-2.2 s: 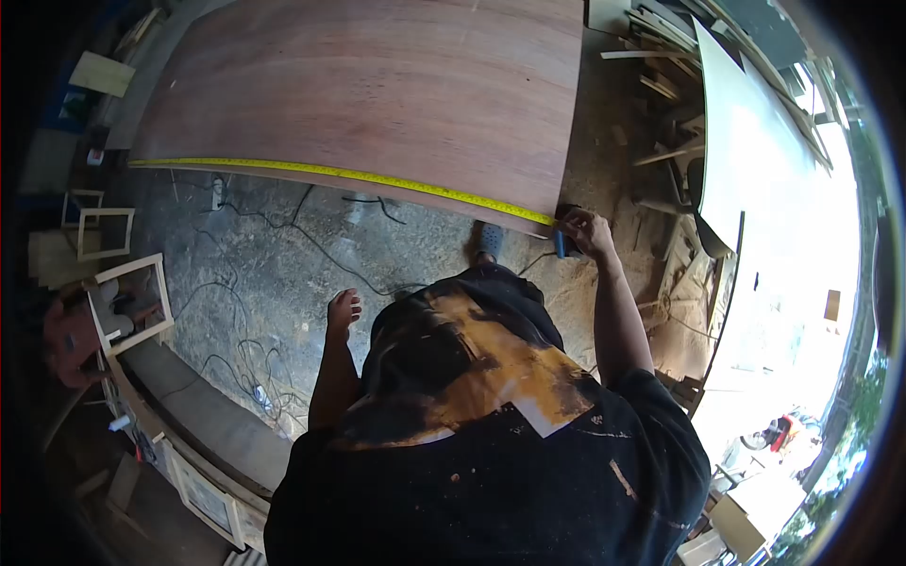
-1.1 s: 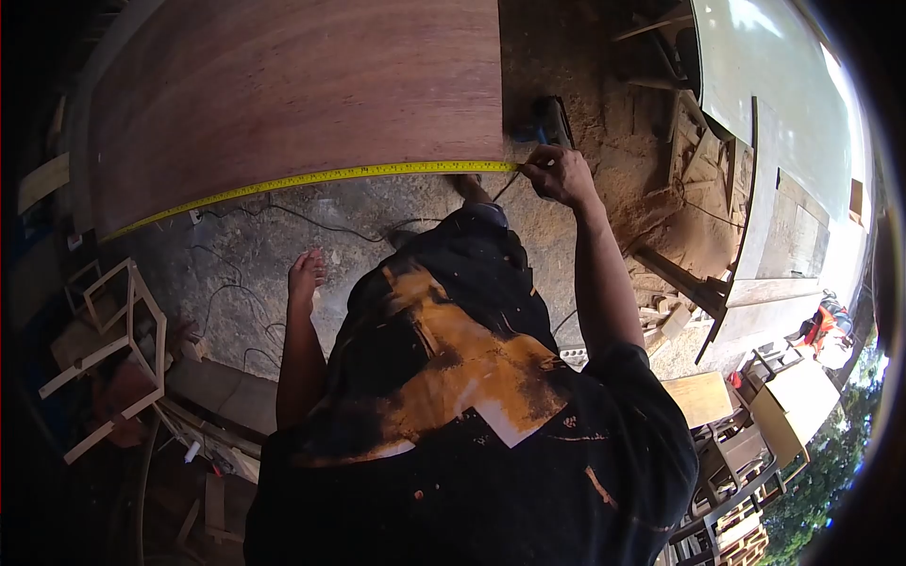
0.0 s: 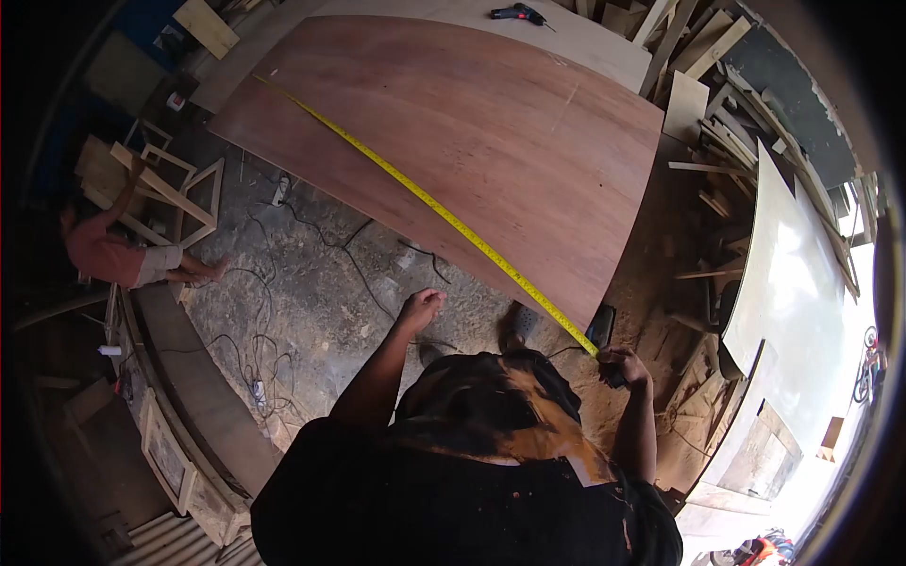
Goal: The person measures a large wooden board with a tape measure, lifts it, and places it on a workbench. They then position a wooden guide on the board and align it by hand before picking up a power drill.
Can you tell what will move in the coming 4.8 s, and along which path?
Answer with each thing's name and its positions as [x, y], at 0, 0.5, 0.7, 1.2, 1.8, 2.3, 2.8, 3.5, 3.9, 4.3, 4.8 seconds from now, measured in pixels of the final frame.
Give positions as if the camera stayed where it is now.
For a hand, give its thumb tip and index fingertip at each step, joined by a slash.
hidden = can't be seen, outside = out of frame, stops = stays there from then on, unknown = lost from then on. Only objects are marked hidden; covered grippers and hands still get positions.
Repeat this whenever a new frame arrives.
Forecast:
tape measure with yellow blade: [612, 371] [633, 322] [650, 251] [665, 163] [682, 142] [684, 132] stops
left hand: [440, 294]/[443, 298] [491, 251]/[490, 252] [546, 206]/[540, 193] [589, 198]/[566, 164] stops
right hand: [604, 357]/[599, 358] [628, 306]/[623, 307] [644, 231]/[638, 234] [655, 150]/[653, 153] [674, 132]/[671, 136] [681, 123]/[680, 123] stops

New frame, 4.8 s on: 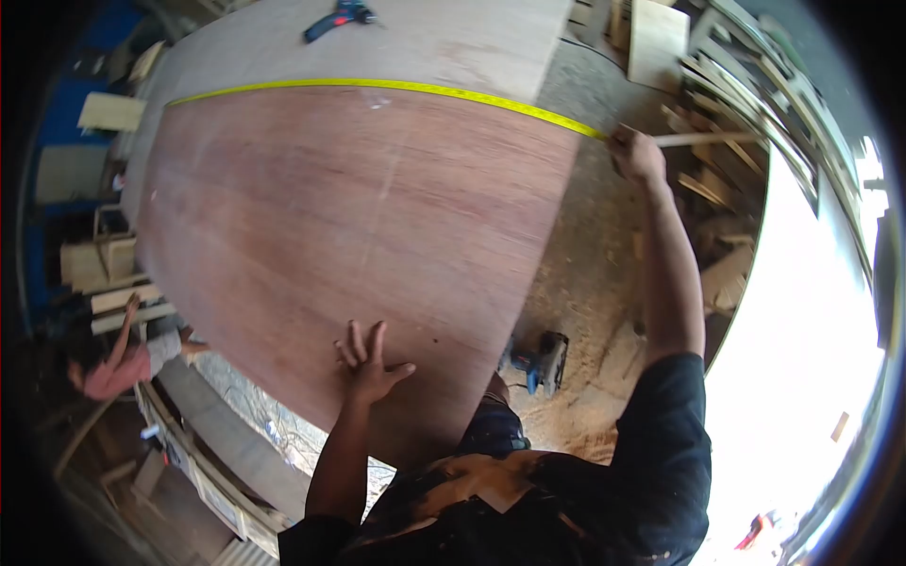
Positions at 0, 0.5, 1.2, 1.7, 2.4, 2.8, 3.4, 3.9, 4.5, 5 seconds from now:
tape measure with yellow blade: [621, 153] [621, 158] [620, 158] [534, 303] [447, 474] [449, 503] [471, 502] stops
right hand: [613, 141]/[615, 140] [613, 148]/[613, 146] [612, 147]/[612, 145] [527, 289]/[520, 285] [435, 465]/[433, 462] [438, 497]/[437, 495] [461, 498]/[458, 492] [458, 493]/[460, 486] stops

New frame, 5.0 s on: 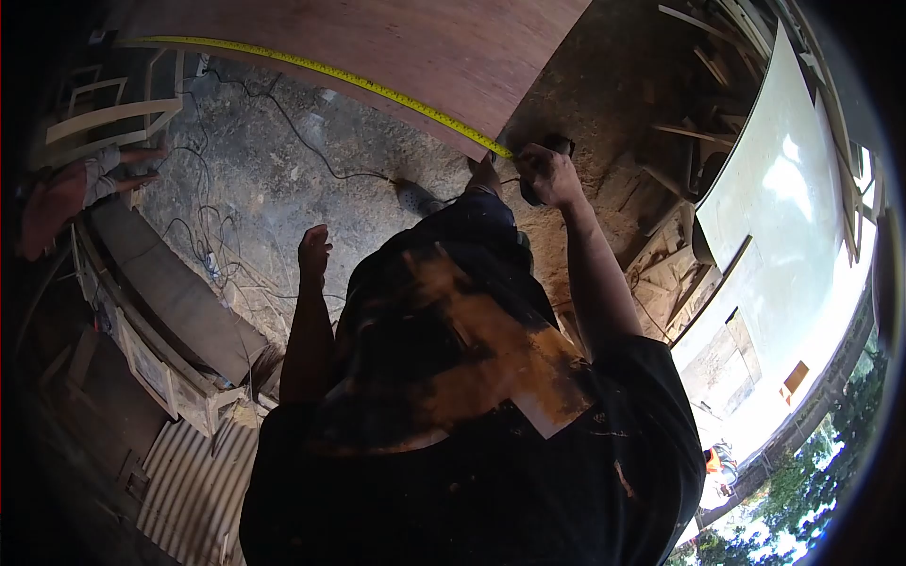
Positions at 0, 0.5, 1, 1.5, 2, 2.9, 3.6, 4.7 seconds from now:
tape measure with yellow blade: [532, 181] [530, 179] [527, 181] [527, 190] [525, 191] [516, 192] [432, 170] [386, 101]
left hand: [324, 230]/[326, 226] [327, 227]/[328, 223] [334, 222]/[333, 219] [330, 219]/[331, 215] [330, 218]/[332, 213] [329, 216]/[331, 212] [301, 225]/[303, 219] [211, 71]/[227, 79]
right hand: [523, 165]/[524, 160] [517, 163]/[519, 158] [516, 160]/[517, 154] [518, 172]/[517, 166] [514, 172]/[512, 166] [505, 176]/[500, 174] [426, 174]/[413, 166] [371, 82]/[364, 87]

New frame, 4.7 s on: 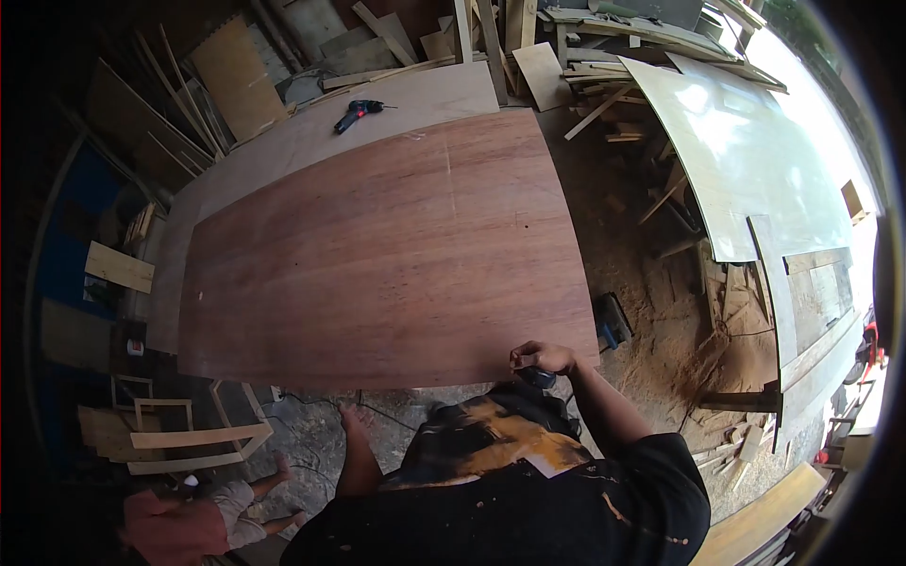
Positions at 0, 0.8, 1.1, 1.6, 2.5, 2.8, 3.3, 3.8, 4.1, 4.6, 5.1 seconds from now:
tape measure with yellow blade: [534, 372] [532, 406] [527, 394] [528, 438] [550, 495] [568, 444] [583, 133] [340, 143] [350, 347] [351, 255] [149, 138]
large reddish-brown plywood board: [382, 262] [360, 264] [360, 266] [367, 279] [366, 299] [406, 251] [373, 146] [362, 76] [358, 61] [305, 88] [247, 118]
left hand: [340, 402]/[354, 405] [306, 376]/[319, 372] [308, 371]/[317, 368] [305, 395]/[312, 392] [186, 408]/[189, 398] [148, 357]/[152, 341] [103, 240]/[115, 237] [108, 120]/[114, 144] [126, 84]/[131, 105] [130, 83]/[127, 81] [122, 103]/[128, 91]
right hand: [517, 366]/[512, 372] [543, 375]/[538, 375] [533, 364]/[529, 368] [535, 412]/[529, 415] [572, 484]/[585, 455] [614, 422]/[629, 379] outside/[615, 51] [306, 105]/[340, 100] [330, 348]/[342, 346] [331, 257]/[350, 245] [146, 149]/[148, 118]

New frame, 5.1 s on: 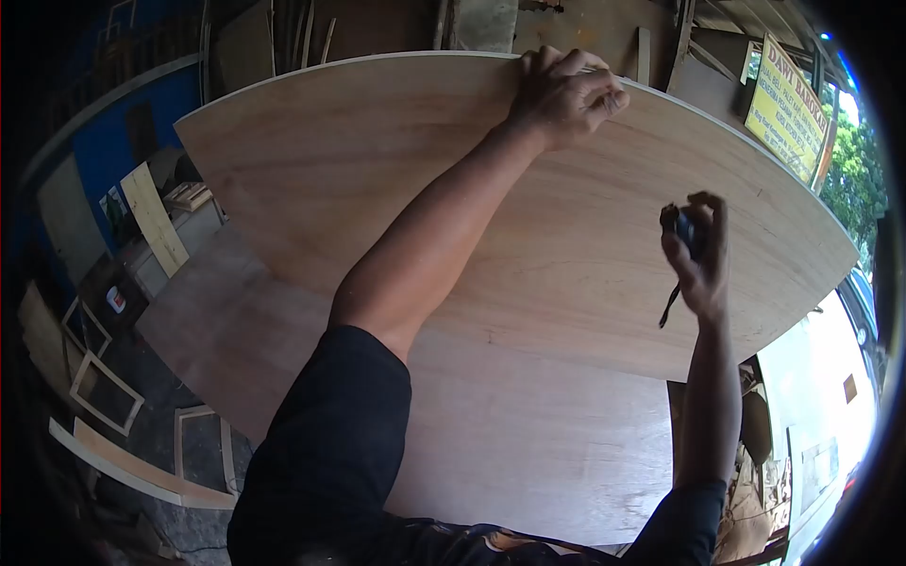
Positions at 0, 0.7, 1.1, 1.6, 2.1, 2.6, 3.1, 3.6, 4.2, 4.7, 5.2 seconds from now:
tape measure with yellow blade: [682, 232] [732, 376] [550, 438] [291, 172] [262, 150] [334, 150] [702, 188] [763, 212] [840, 245] [846, 263] [848, 265]
large reddish-brown plywood board: [503, 219] [429, 204] [433, 212] [363, 198] [353, 190] [356, 203] [441, 209] [630, 252] [705, 249] [735, 257] [736, 257]
left hand: [627, 103]/[613, 91] [618, 105]/[605, 87] [509, 83]/[508, 49] [481, 90]/[503, 47] [491, 96]/[512, 52] [482, 91]/[505, 53] [513, 58]/[512, 41] [733, 120]/[715, 107] [736, 127]/[714, 112] [747, 151]/[723, 119] [754, 161]/[730, 123]
right hand: [665, 237]/[689, 205] [733, 359]/[729, 364] [545, 421]/[544, 428] [275, 152]/[280, 152] [247, 133]/[252, 130] [318, 129]/[321, 122] [695, 155]/[692, 157] [758, 188]/[755, 182] [838, 233]/[837, 227] [845, 254]/[845, 254] [849, 254]/[850, 254]

